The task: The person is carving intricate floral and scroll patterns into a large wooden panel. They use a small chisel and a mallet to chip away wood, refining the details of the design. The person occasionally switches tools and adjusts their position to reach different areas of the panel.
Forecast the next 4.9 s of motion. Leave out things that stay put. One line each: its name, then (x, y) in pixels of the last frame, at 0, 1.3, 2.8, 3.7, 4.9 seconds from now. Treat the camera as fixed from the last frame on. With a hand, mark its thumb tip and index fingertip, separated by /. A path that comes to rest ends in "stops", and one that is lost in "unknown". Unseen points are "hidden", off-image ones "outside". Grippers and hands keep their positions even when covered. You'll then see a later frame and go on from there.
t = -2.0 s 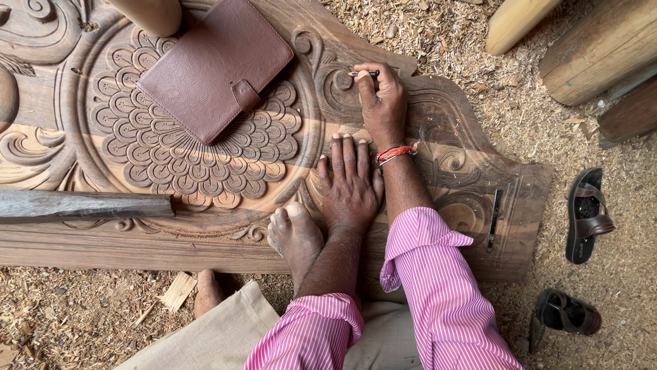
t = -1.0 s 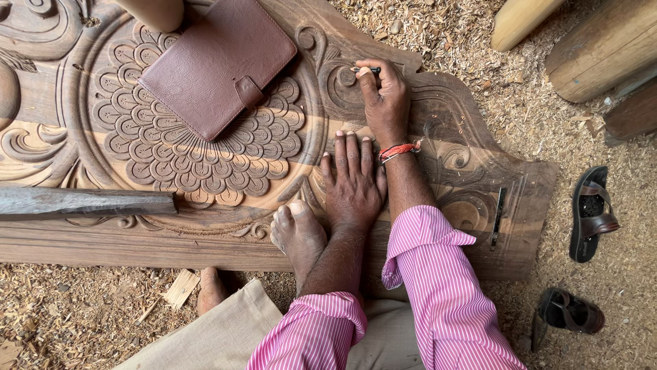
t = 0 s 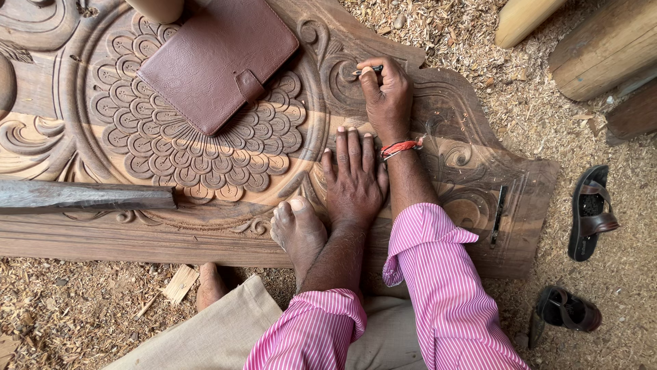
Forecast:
small metal chisel: (370, 70) (369, 67) (350, 80) (380, 94) (360, 88)
right hand: (365, 67)/(364, 65) (365, 67)/(363, 59) (344, 78)/(344, 76) (377, 93)/(378, 94) (356, 88)/(356, 81)

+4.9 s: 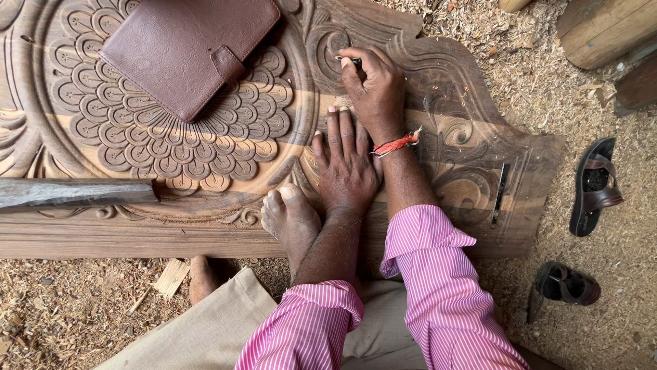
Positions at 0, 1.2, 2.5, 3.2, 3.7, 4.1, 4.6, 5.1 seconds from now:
small metal chisel: (350, 60) (363, 41) (342, 36) (327, 44) (327, 50) (330, 46) (329, 51) (329, 59)
left hand: (375, 149)/(353, 116) (373, 146)/(353, 113) (357, 146)/(338, 108) (356, 147)/(336, 110) (358, 154)/(338, 117) (363, 147)/(343, 113) stops
right hand: (346, 60)/(345, 52) (356, 43)/(354, 29) (343, 37)/(336, 28) (326, 43)/(323, 35) (330, 51)/(324, 43) (329, 51)/(325, 35) (325, 56)/(324, 42) (325, 60)/(323, 53)

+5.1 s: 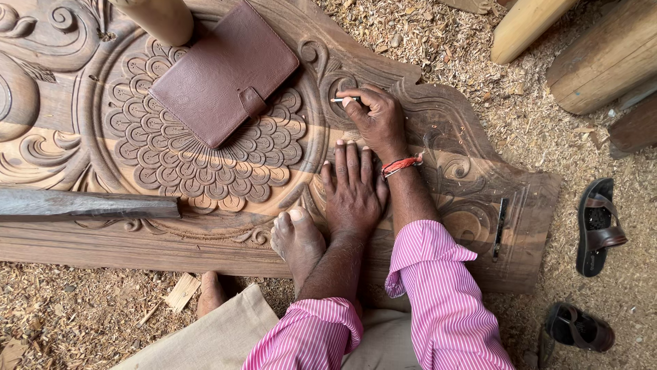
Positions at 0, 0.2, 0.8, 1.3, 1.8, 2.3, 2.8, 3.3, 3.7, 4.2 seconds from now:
small metal chisel: (346, 100) (349, 105) (356, 110) (366, 114) (373, 116) (387, 118) (379, 112) (378, 101) (375, 95) (370, 98)
left hand: (380, 175)/(361, 145) (381, 175)/(363, 146) (381, 178)/(364, 148) (379, 178)/(362, 147) (380, 179)/(362, 148) (374, 178)/(356, 146) (358, 175)/(340, 141) (353, 172)/(334, 139) (353, 167)/(335, 133) (362, 171)/(344, 139)
right hand: (343, 101)/(341, 95) (347, 105)/(343, 100) (355, 109)/(351, 108) (364, 109)/(362, 113) (372, 112)/(369, 114) (384, 111)/(381, 114) (377, 103)/(374, 108) (375, 100)/(372, 97) (373, 94)/(369, 95) (371, 98)/(366, 92)

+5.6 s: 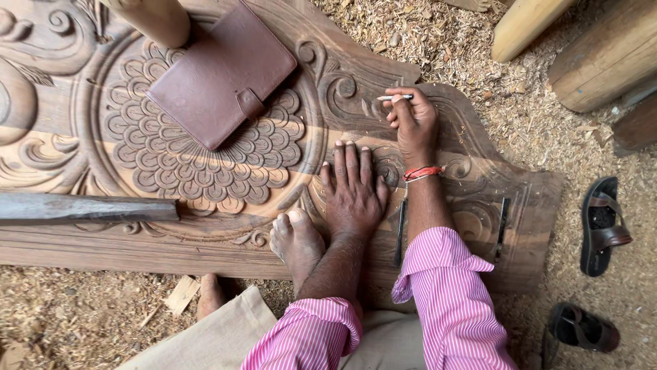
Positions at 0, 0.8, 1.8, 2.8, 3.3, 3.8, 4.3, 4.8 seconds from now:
small metal chisel: (395, 98) (387, 99) (444, 266) (457, 332) outside outside (435, 342) (398, 294)
brown leather case: (222, 76) (222, 76) (222, 76) (222, 76) (222, 76) (222, 76) (222, 76) (255, 102)
left hand: (379, 179)/(361, 147) (377, 179)/(358, 147) (393, 237)/(380, 202) (391, 316)/(360, 273) (394, 311)/(380, 288) (390, 311)/(373, 294) (367, 282)/(365, 251) (258, 188)/(199, 131)
right hand: (396, 96)/(388, 92) (386, 97)/(380, 95) (455, 274)/(448, 259) (463, 340)/(459, 320) outside/(453, 354) outside (437, 351)/(432, 329) (399, 300)/(391, 282)

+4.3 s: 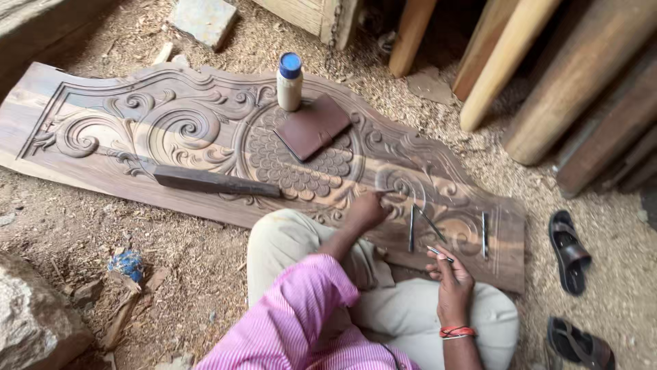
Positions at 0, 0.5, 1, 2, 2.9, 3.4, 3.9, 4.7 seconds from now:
small metal chisel: (440, 254) (413, 223) (392, 145) (359, 71) (349, 75) (349, 74) (353, 75) (354, 76)
brown leather case: (312, 127) (320, 123) (306, 149) (299, 136) stops
left hand: (391, 209)/(390, 196) (324, 153)/(299, 114) (318, 152)/(299, 148) unknown
right hand: (442, 257)/(438, 247) (414, 224)/(408, 218) (394, 141)/(388, 143) (354, 70)/(355, 69) (348, 76)/(347, 71) (349, 74)/(347, 71) (354, 73)/(353, 72) (351, 74)/(353, 75)

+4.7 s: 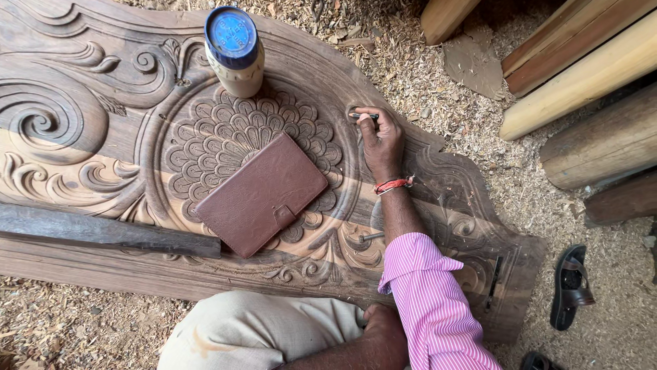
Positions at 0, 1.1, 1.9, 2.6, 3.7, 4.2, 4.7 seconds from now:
right hand: (360, 114)/(360, 110) (364, 118)/(363, 112) (374, 107)/(370, 100) (358, 115)/(359, 106) (361, 119)/(360, 111) stops

